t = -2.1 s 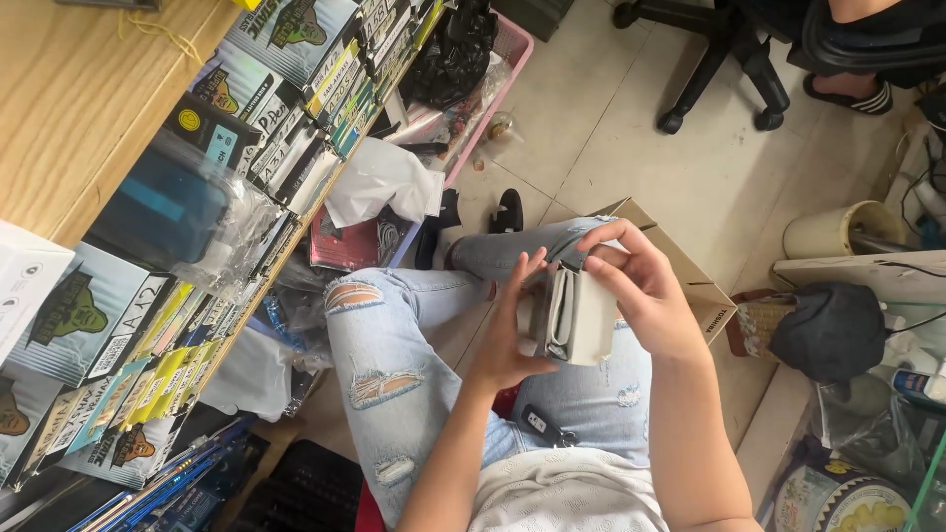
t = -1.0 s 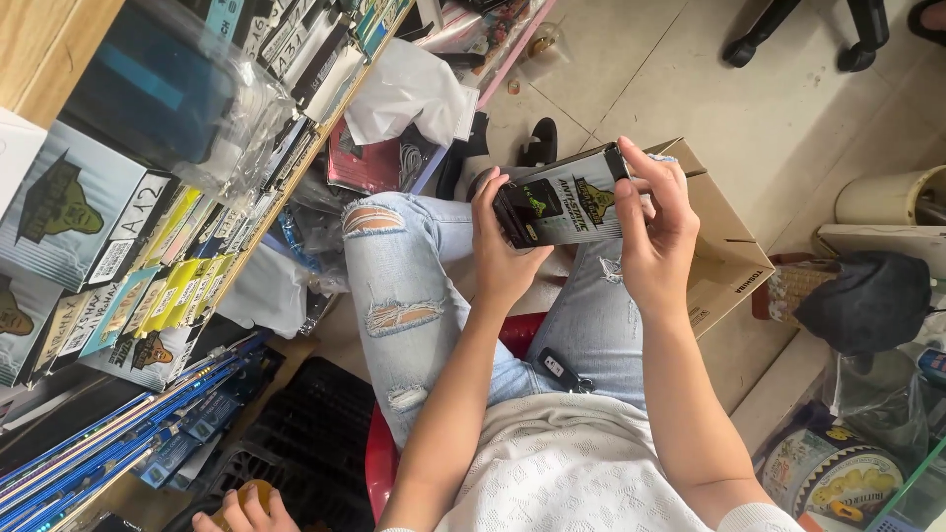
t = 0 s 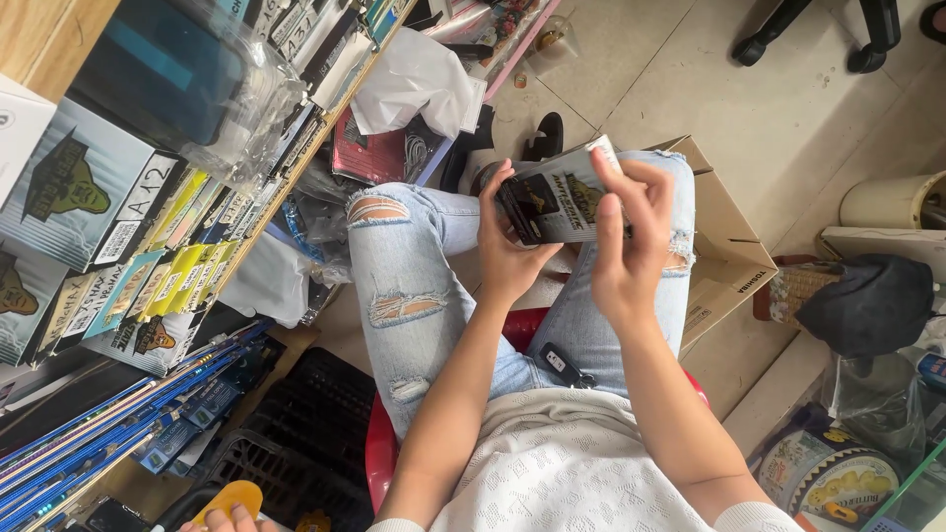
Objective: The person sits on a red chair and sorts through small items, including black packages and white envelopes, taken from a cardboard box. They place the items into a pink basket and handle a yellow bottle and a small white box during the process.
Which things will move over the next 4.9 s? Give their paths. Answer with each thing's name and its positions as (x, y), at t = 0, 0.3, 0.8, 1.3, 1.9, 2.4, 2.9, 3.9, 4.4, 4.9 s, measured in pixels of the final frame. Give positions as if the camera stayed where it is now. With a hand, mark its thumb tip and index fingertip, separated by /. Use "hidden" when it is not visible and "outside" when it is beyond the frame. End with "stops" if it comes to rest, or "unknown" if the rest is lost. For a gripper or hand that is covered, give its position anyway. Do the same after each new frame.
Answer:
silver anti-static screen protector box: (563, 198) (551, 191) (560, 211) (455, 299) (220, 376) (213, 360) (195, 379) (167, 378) (154, 345) (142, 348)
left hand: (560, 232)/(509, 171) (551, 228)/(497, 165) (544, 228)/(495, 169) (499, 202)/(468, 176) (538, 226)/(491, 179) (548, 233)/(505, 181) (558, 245)/(523, 183) (568, 257)/(541, 196) (570, 259)/(545, 202) (545, 214)/(541, 192)
right hand: (609, 197)/(598, 160) (592, 202)/(607, 140) (591, 204)/(630, 144) (504, 290)/(505, 238) (276, 379)/(281, 338) (261, 375)/(274, 349) (241, 395)/(264, 379) (208, 412)/(229, 386) (202, 373)/(219, 338) (292, 344)/(289, 320)

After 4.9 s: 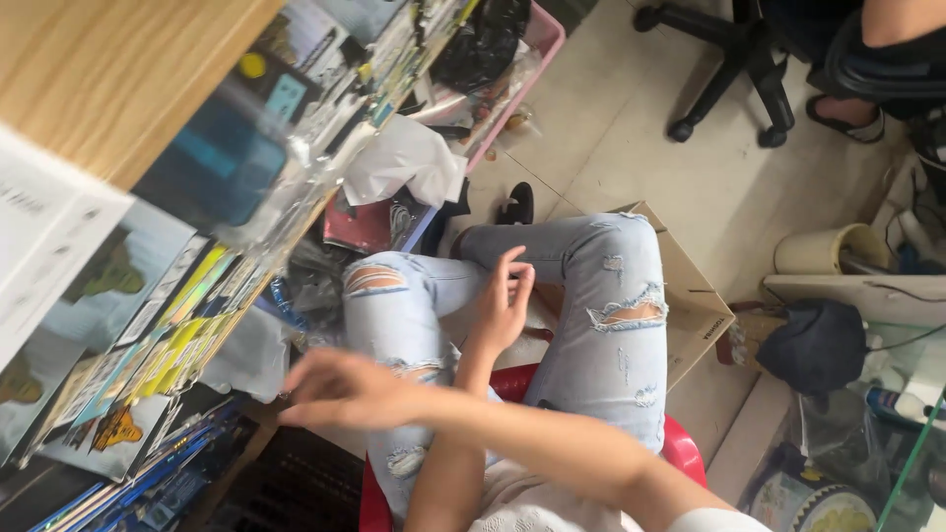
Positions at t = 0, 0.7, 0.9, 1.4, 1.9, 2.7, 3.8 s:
silver anti-static screen protector box: hidden hidden (612, 263) (592, 261) (610, 259) (572, 191) (547, 203)
left hand: (532, 272)/(525, 252) (546, 305)/(537, 288) (548, 303)/(535, 294) (549, 311)/(543, 300) (547, 309)/(539, 297) (519, 259)/(525, 251) (510, 250)/(512, 254)
right hand: (288, 414)/(282, 389) (648, 288)/(651, 292) (624, 310)/(631, 316) (585, 274)/(591, 287) (610, 277)/(612, 285) (567, 226)/(563, 216) (537, 231)/(539, 221)

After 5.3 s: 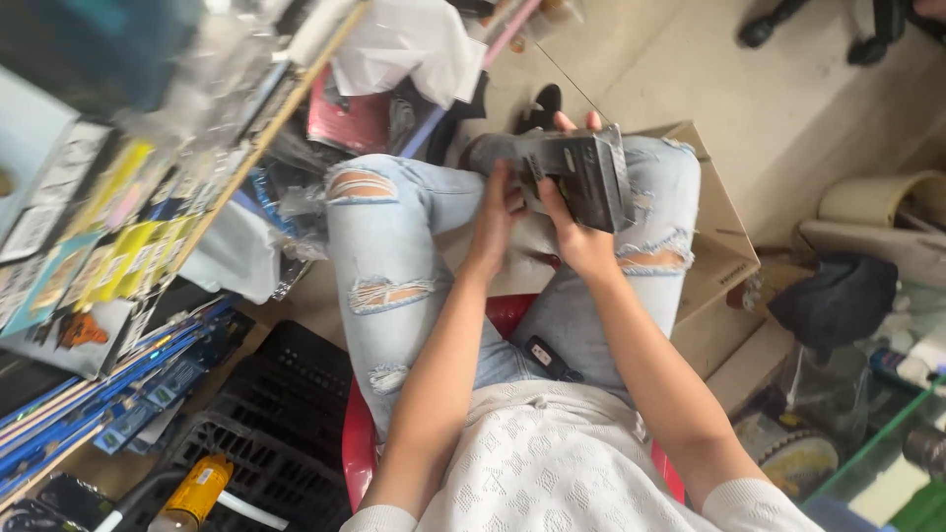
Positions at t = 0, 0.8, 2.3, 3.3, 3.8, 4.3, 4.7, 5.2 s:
silver anti-static screen protector box: (569, 177) (558, 183) (707, 231) (660, 263) (662, 255) (691, 244) (701, 242) (701, 242)
stack of white envelopes: hidden hidden (545, 185) (545, 189) (538, 192) (542, 192) (538, 191) (511, 172)
left hand: (501, 151)/(514, 155) (504, 164)/(493, 163) (512, 167)/(498, 161) (528, 159)/(485, 154) (523, 163)/(485, 154) (529, 163)/(485, 155) (520, 162)/(478, 155) (491, 157)/(461, 153)
right hand: (542, 177)/(560, 129) (541, 195)/(594, 129) (720, 210)/(697, 223) (665, 274)/(662, 280) (676, 269)/(673, 267) (698, 250)/(731, 263) (780, 193)/(788, 184) (543, 151)/(545, 131)

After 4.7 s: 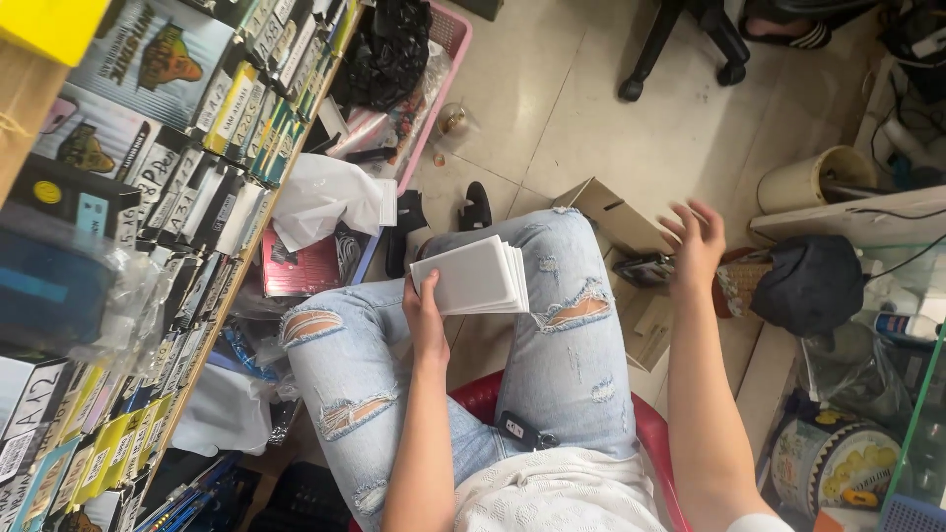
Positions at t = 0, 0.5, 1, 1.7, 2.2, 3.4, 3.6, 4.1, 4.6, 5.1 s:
stack of white envelopes: (470, 278) (439, 270) (427, 292) (438, 277) (443, 283) (454, 278) (460, 276) (461, 289) (451, 309) (464, 336)
black screen protector with gold print: hidden hidden hidden hidden hidden hidden (470, 208) (470, 221) (456, 239) (461, 278)
left hand: (441, 261)/(415, 263) (419, 263)/(399, 266) (461, 306)/(403, 240) (471, 286)/(428, 273) (429, 266)/(420, 255) (445, 280)/(458, 270) (452, 286)/(463, 270) (453, 287)/(467, 274) (447, 300)/(456, 307) (459, 333)/(465, 314)
right hand: (682, 214)/(687, 204) (453, 248)/(454, 231) (443, 262)/(434, 265) (443, 259)/(442, 227) (449, 239)/(440, 223) (462, 228)/(469, 236) (481, 214)/(487, 223) (485, 208)/(481, 215) (455, 240)/(458, 244) (467, 284)/(460, 282)

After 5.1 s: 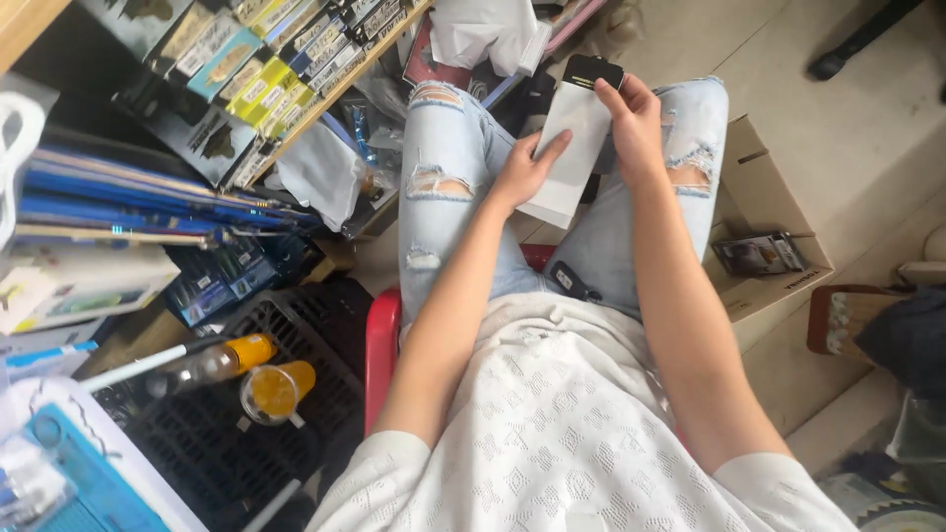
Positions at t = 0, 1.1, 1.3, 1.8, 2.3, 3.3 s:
stack of white envelopes: (565, 152) (559, 192) (552, 189) (556, 195) (541, 187) (540, 178)
black screen protector with gold print: (593, 75) (656, 94) (661, 98) (602, 130) (580, 116) (566, 107)
left hand: (565, 134)/(572, 140) (565, 175)/(565, 177) (558, 171)/(557, 165) (556, 169)/(561, 178) (545, 159)/(549, 165) (535, 155)/(541, 157)
right hand: (597, 82)/(589, 84) (674, 94)/(671, 111) (682, 96)/(674, 102) (618, 113)/(665, 66) (559, 173)/(539, 152) (556, 177)/(544, 154)

